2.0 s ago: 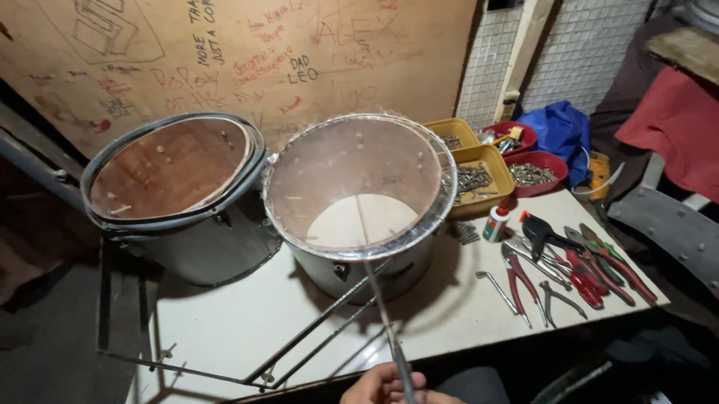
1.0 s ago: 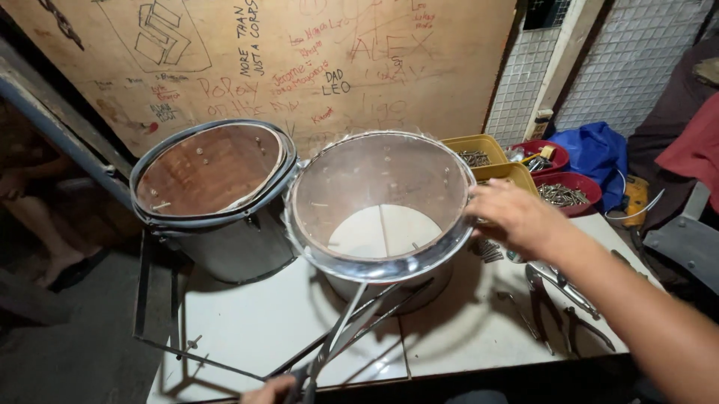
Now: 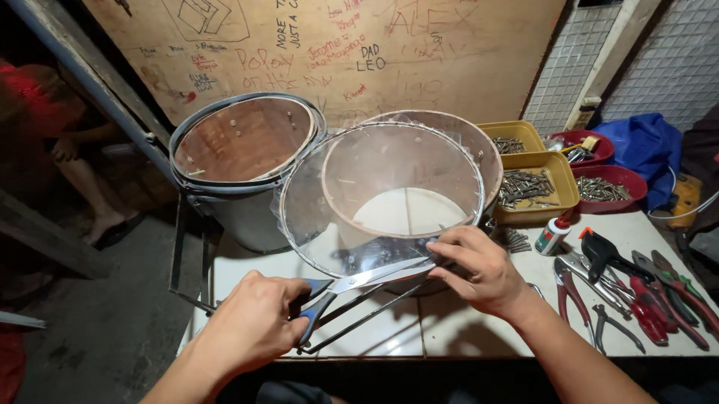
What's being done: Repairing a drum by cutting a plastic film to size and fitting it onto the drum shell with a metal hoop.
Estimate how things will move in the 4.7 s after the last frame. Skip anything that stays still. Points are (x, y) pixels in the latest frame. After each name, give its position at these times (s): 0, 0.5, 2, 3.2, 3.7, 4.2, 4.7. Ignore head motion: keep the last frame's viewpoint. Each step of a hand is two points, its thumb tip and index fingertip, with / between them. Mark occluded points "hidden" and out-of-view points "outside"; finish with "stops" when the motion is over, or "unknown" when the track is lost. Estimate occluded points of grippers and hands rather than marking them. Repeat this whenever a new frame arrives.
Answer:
blue-handled scissors: (342, 285) (341, 289) (349, 281) (361, 286) (365, 282) (346, 284) (321, 293)
left hand: (296, 319)/(287, 319) (301, 327)/(286, 327) (318, 319)/(304, 311) (320, 322)/(316, 311) (328, 318)/(322, 303) (335, 341)/(307, 296) (280, 331)/(278, 314)
right hand: (430, 269)/(429, 245) (428, 270)/(430, 243) (451, 255)/(452, 243) (441, 259)/(455, 208) (452, 264)/(443, 217) (389, 270)/(395, 270) (382, 277)/(386, 276)

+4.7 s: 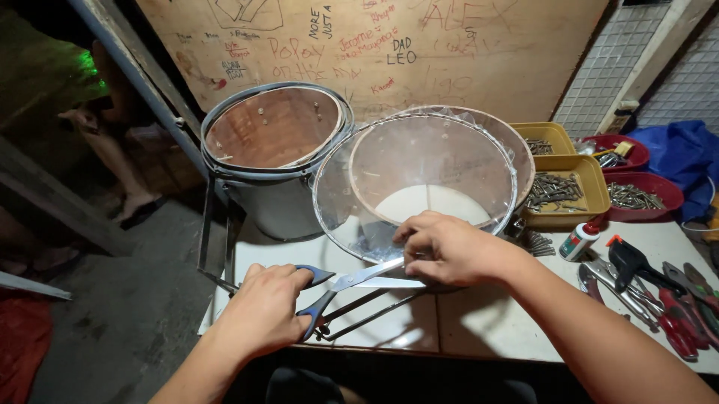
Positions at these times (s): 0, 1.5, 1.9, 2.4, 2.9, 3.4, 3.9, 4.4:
blue-handled scissors: (344, 282) (394, 272) (396, 269) (368, 261) (386, 266) (372, 255) (385, 254) (385, 255)
metal hoop covered with clear plastic film: (415, 192) (417, 190) (424, 188) (433, 185) (431, 187) (457, 183) stops
left hand: (303, 316)/(301, 299) (356, 303)/(348, 293) (359, 300)/(356, 294) (331, 283)/(327, 275) (346, 294)/(342, 280) (332, 279)/(333, 267) (343, 268)/(343, 266) (347, 273)/(347, 267)
right hand: (407, 270)/(410, 269) (409, 244)/(420, 243) (416, 215)/(416, 221) (417, 276)/(419, 260) (415, 242)/(417, 240) (397, 236)/(407, 227) (411, 241)/(412, 239) (413, 206)/(414, 209)

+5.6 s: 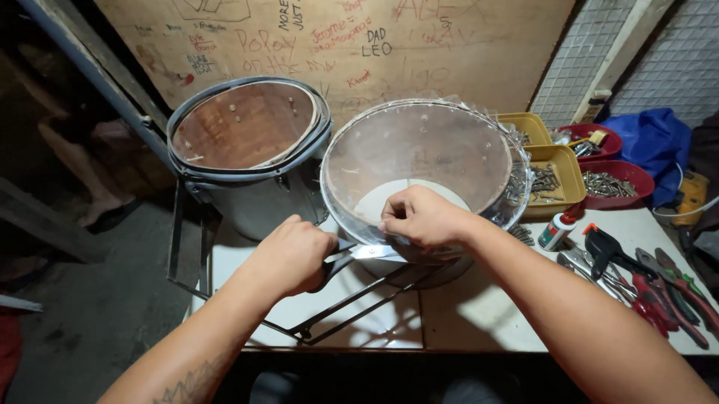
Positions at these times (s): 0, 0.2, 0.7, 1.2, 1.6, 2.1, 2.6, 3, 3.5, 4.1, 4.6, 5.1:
blue-handled scissors: (361, 251) (371, 253) (366, 249) (350, 248) (370, 253) (340, 249) (367, 256) (365, 253) (343, 252) (373, 262) (337, 249) (339, 251)
left hand: (319, 261)/(319, 264) (329, 257)/(336, 264) (322, 270)/(323, 267) (308, 268)/(310, 261) (331, 273)/(334, 267) (292, 267)/(296, 263) (326, 265)/(323, 275) (329, 267)/(327, 267) (297, 270)/(304, 262) (331, 273)/(330, 277) (290, 265)/(294, 261) (283, 264)/(292, 262)
right hand: (385, 225)/(391, 231) (384, 224)/(391, 228) (387, 189)/(391, 196) (383, 231)/(387, 236) (384, 221)/(390, 225) (375, 253)/(383, 248) (381, 223)/(384, 226) (386, 198)/(384, 205) (383, 238)/(386, 241) (384, 223)/(387, 228) (374, 237)/(367, 218) (537, 171)/(556, 155)

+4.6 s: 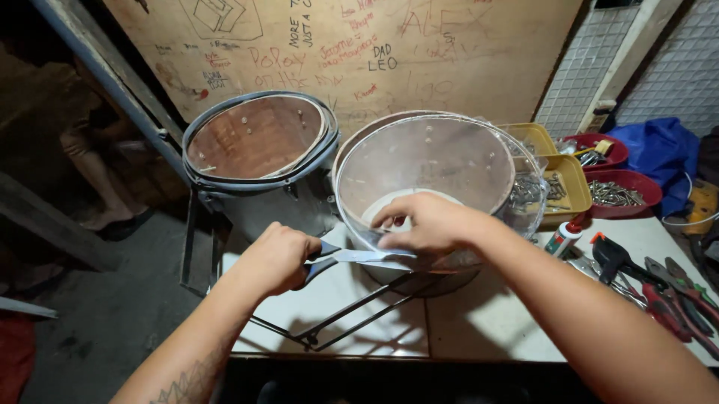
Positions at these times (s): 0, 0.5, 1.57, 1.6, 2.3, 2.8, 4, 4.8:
blue-handled scissors: (345, 256) (347, 257) (383, 263) (382, 262) (384, 260) (357, 252) (376, 260) (360, 255)
metal hoop covered with clear plastic film: (440, 192) (442, 193) (439, 187) (440, 186) (440, 187) (428, 185) (430, 183) (417, 184)
left hand: (299, 271)/(303, 267) (292, 270)/(301, 268) (348, 267)/(349, 268) (349, 267)/(349, 270) (351, 264)/(350, 270) (313, 273)/(320, 263) (334, 285)/(333, 280) (315, 278)/(316, 273)
right hand: (381, 243)/(373, 226) (541, 180)/(560, 164) (542, 187)/(547, 181) (542, 188)/(547, 181) (537, 195)/(546, 188) (437, 219)/(437, 198) (381, 216)/(383, 216) (380, 233)/(379, 233)

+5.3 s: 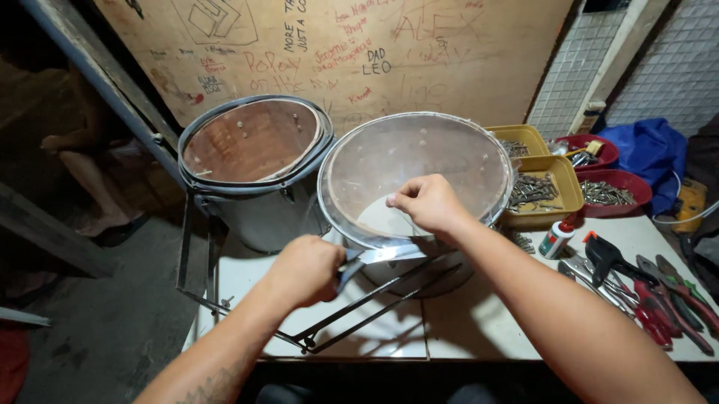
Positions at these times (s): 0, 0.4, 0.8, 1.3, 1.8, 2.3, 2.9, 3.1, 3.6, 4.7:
blue-handled scissors: (367, 256) (337, 250) (359, 254) (374, 255) (339, 246) (358, 252) (361, 252) (339, 245) (362, 247) (357, 246)
left hand: (330, 281)/(329, 275) (293, 266)/(298, 264) (317, 275)/(320, 271) (332, 280)/(332, 275) (293, 263)/(298, 260) (313, 274)/(313, 271) (321, 275)/(324, 271) (295, 265)/(302, 259) (321, 267)/(325, 264) (319, 270)/(323, 260)
right hand: (390, 201)/(393, 204) (377, 244)/(379, 244) (379, 235)/(379, 236) (389, 207)/(392, 210) (379, 237)/(382, 237) (383, 227)/(387, 231) (397, 195)/(404, 203) (379, 245)/(388, 228) (381, 227)/(382, 226) (378, 230)/(382, 230)

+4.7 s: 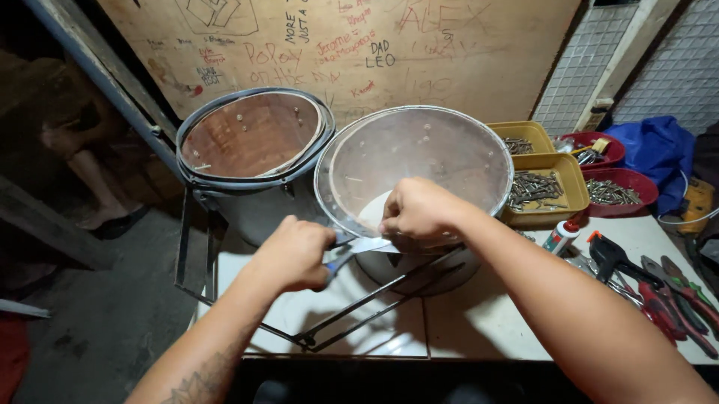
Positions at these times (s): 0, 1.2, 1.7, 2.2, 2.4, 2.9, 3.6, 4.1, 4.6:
blue-handled scissors: (361, 245) (350, 246) (375, 249) (381, 253) (384, 258) (343, 248) (376, 251) (390, 252) (346, 251)
left hand: (321, 269)/(325, 258) (305, 265)/(312, 260) (340, 275)/(340, 261) (345, 274)/(347, 271) (348, 287)/(346, 280) (299, 267)/(305, 263) (346, 258)/(344, 266) (359, 271)/(356, 266) (296, 270)/(301, 266)
right hand: (382, 228)/(386, 229) (390, 233)/(392, 234) (395, 226)/(397, 228) (397, 219)/(399, 222) (404, 205)/(406, 209) (386, 238)/(390, 240) (391, 231)/(395, 231) (397, 219)/(400, 221) (381, 257)/(381, 240)

